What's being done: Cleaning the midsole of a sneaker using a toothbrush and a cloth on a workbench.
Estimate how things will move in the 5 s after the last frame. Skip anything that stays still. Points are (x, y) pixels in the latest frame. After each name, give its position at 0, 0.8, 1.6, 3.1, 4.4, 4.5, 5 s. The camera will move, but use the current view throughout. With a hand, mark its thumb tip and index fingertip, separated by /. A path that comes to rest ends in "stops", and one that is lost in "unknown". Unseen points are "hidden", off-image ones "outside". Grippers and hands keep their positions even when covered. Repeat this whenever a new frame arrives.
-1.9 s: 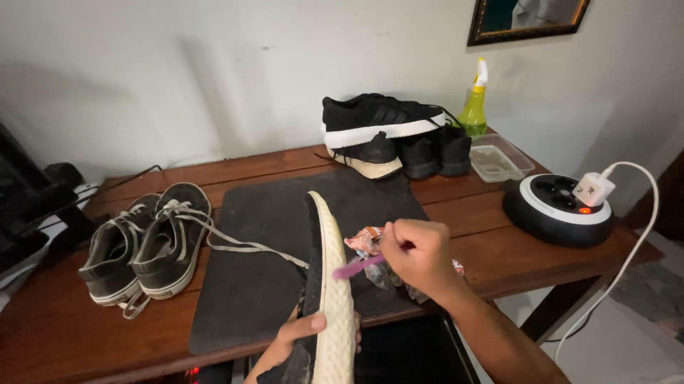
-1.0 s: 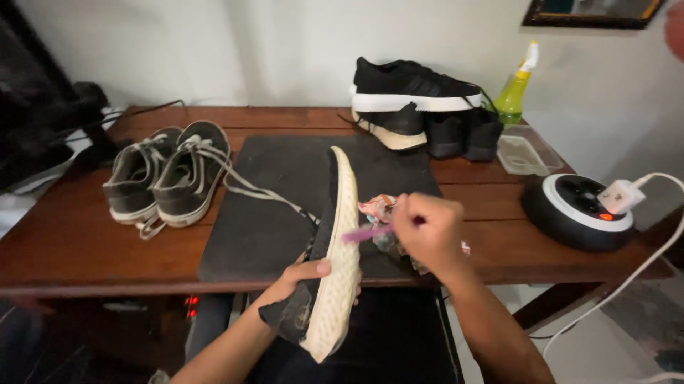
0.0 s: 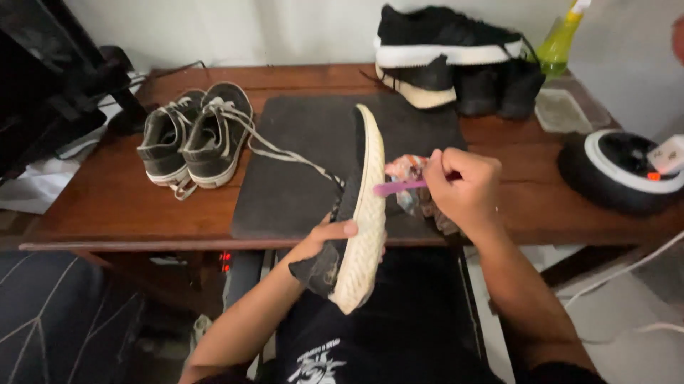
black sneaker with cream sole: (357, 213) (359, 213) (351, 204) (344, 194) (343, 199) (344, 197) (345, 193)
pink toothbrush: (410, 185) (405, 189) (403, 241) (402, 213) (398, 243) (404, 216) (406, 224)
left hand: (361, 230)/(378, 216) (362, 231)/(381, 214) (359, 243)/(365, 200) (369, 216)/(355, 181) (356, 223)/(357, 179) (353, 220)/(362, 167) (367, 218)/(351, 177)
right hand: (436, 149)/(451, 188) (430, 150)/(446, 188) (400, 190)/(432, 217) (403, 178)/(427, 205) (397, 191)/(428, 219) (402, 180)/(427, 207) (412, 185)/(434, 213)

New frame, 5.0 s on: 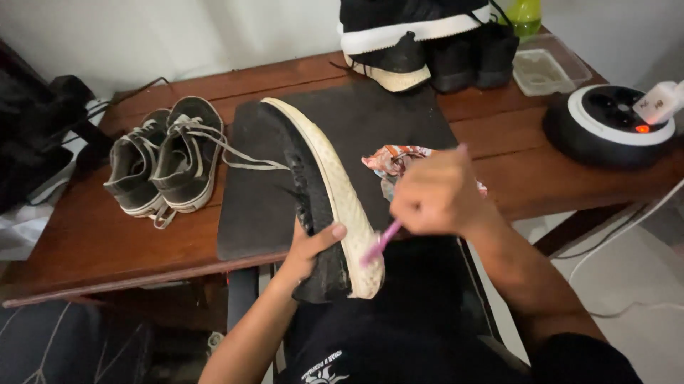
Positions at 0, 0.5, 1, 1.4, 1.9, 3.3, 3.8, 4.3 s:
black sneaker with cream sole: (328, 201) (325, 199) (316, 199) (320, 202) (311, 194) (339, 228) (338, 225) (342, 222)
pink toothbrush: (393, 228) (390, 247) (397, 233) (386, 256) (389, 246) (378, 239) (382, 199) (383, 206)
left hand: (354, 224)/(333, 182) (352, 224)/(334, 188) (339, 221)/(328, 187) (335, 216)/(327, 188) (342, 204)/(326, 178) (324, 246)/(376, 225) (325, 242)/(376, 201) (332, 240)/(376, 214)
right hand: (395, 186)/(421, 213) (388, 196)/(413, 221) (396, 186)/(429, 212) (383, 198)/(412, 221) (392, 199)/(415, 223) (387, 187)/(410, 213) (397, 169)/(406, 196) (404, 163)/(425, 195)

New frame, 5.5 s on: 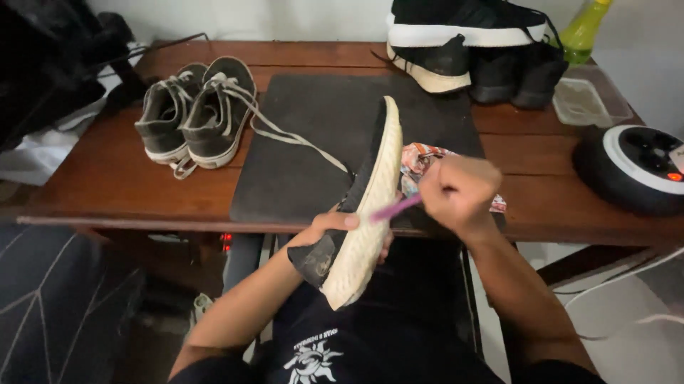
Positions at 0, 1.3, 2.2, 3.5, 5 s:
black sneaker with cream sole: (367, 207) (361, 202) (365, 200) (340, 181) (355, 190)
pink toothbrush: (406, 204) (415, 173) (419, 172) (388, 221) (407, 174)
left hand: (359, 216)/(391, 228) (356, 212)/(387, 219) (369, 217)/(385, 189) (337, 182)/(364, 167) (359, 207)/(378, 178)
right hand: (438, 158)/(450, 200) (440, 139)/(451, 178) (448, 143)/(456, 180) (397, 173)/(419, 203) (420, 147)/(435, 176)

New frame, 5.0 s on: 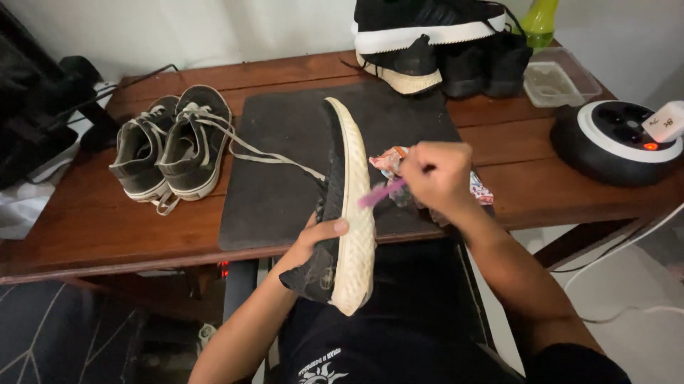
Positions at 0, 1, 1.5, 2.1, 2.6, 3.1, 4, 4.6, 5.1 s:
black sneaker with cream sole: (344, 209) (347, 215) (349, 213) (347, 212) (349, 219) (354, 224) (359, 219) (347, 222) (348, 219)
pink toothbrush: (393, 187) (389, 213) (397, 187) (396, 186) (403, 178) (397, 205) (410, 191) (402, 187) (389, 229)
left hand: (350, 227)/(365, 194) (355, 237)/(366, 203) (357, 229)/(366, 190) (351, 236)/(361, 206) (361, 233)/(374, 192) (366, 233)/(376, 196) (375, 243)/(383, 207) (357, 241)/(381, 223) (351, 230)/(379, 220)
right hand: (401, 158)/(420, 185) (397, 170)/(416, 194) (411, 153)/(429, 185) (412, 152)/(437, 184) (419, 146)/(434, 181) (406, 160)/(429, 194) (425, 160)/(442, 187) (408, 165)/(429, 187) (398, 186)/(419, 209)

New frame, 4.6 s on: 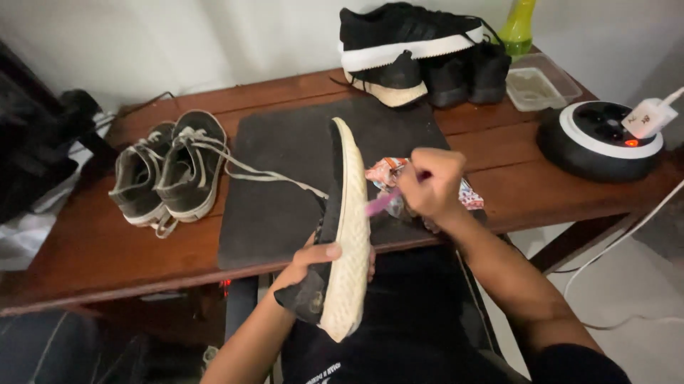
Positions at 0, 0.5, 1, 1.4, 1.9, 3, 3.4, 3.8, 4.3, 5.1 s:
black sneaker with cream sole: (341, 233) (342, 230) (340, 223) (330, 214) (336, 217) (338, 231) (337, 224) (304, 203) (302, 186) (338, 216)
pink toothbrush: (392, 196) (382, 237) (386, 262) (384, 250) (382, 271) (376, 257) (381, 233) (433, 118) (411, 163) (411, 163)
colorful patterned cloth: (398, 183) (398, 183) (398, 183) (398, 183) (398, 183) (398, 183) (398, 183) (398, 183) (401, 193) (169, 179)
left hand: (352, 251)/(375, 233) (345, 241)/(373, 230) (358, 246)/(356, 207) (347, 233)/(341, 198) (349, 234)/(345, 196) (339, 250)/(366, 202) (341, 241)/(368, 200) (295, 201)/(344, 198) (294, 183)/(339, 182) (319, 198)/(369, 223)
right hand: (398, 174)/(419, 194) (389, 195)/(411, 217) (379, 217)/(404, 229) (380, 213)/(407, 229) (380, 222)/(406, 238) (378, 209)/(399, 224) (386, 192)/(407, 211) (440, 119)/(449, 132) (406, 206)/(392, 174) (319, 167)/(302, 148)

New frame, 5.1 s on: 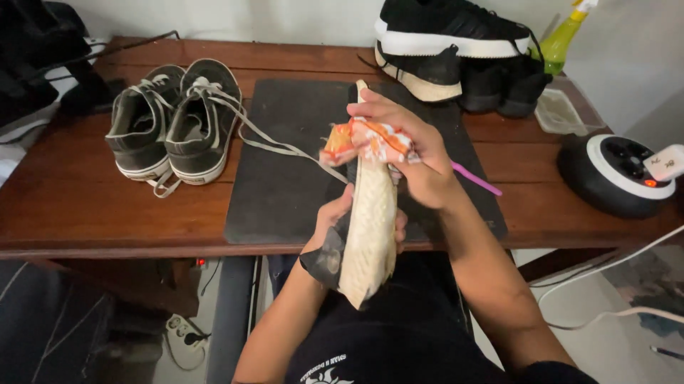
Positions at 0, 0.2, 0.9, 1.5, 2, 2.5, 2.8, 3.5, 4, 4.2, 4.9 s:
black sneaker with cream sole: (363, 203) (343, 186) (325, 181) (333, 180) (289, 182) (318, 180) (250, 180) (288, 178) (312, 159) (296, 151) (350, 121)
colorful patterned cloth: (369, 144) (418, 212) (441, 253) (359, 181) (370, 257) (327, 127) (348, 193) (370, 230) (392, 231) (414, 205) (431, 213)
left hand: (344, 181)/(395, 215) (314, 184)/(348, 185) (307, 166)/(355, 183) (333, 196)/(298, 173) (290, 171)/(247, 184) (316, 181)/(266, 176) (255, 171)/(210, 162) (295, 121)/(287, 143) (314, 104)/(295, 150) (287, 106)/(287, 126) (349, 147)/(328, 137)
right hand: (381, 150)/(358, 125) (419, 233)/(346, 199) (456, 246)/(398, 230) (357, 193)/(347, 174) (383, 263)/(363, 261) (352, 146)/(332, 124) (371, 220)/(351, 218) (369, 252)/(343, 238) (393, 245)/(379, 241) (411, 194)/(405, 178) (405, 163)/(424, 126)

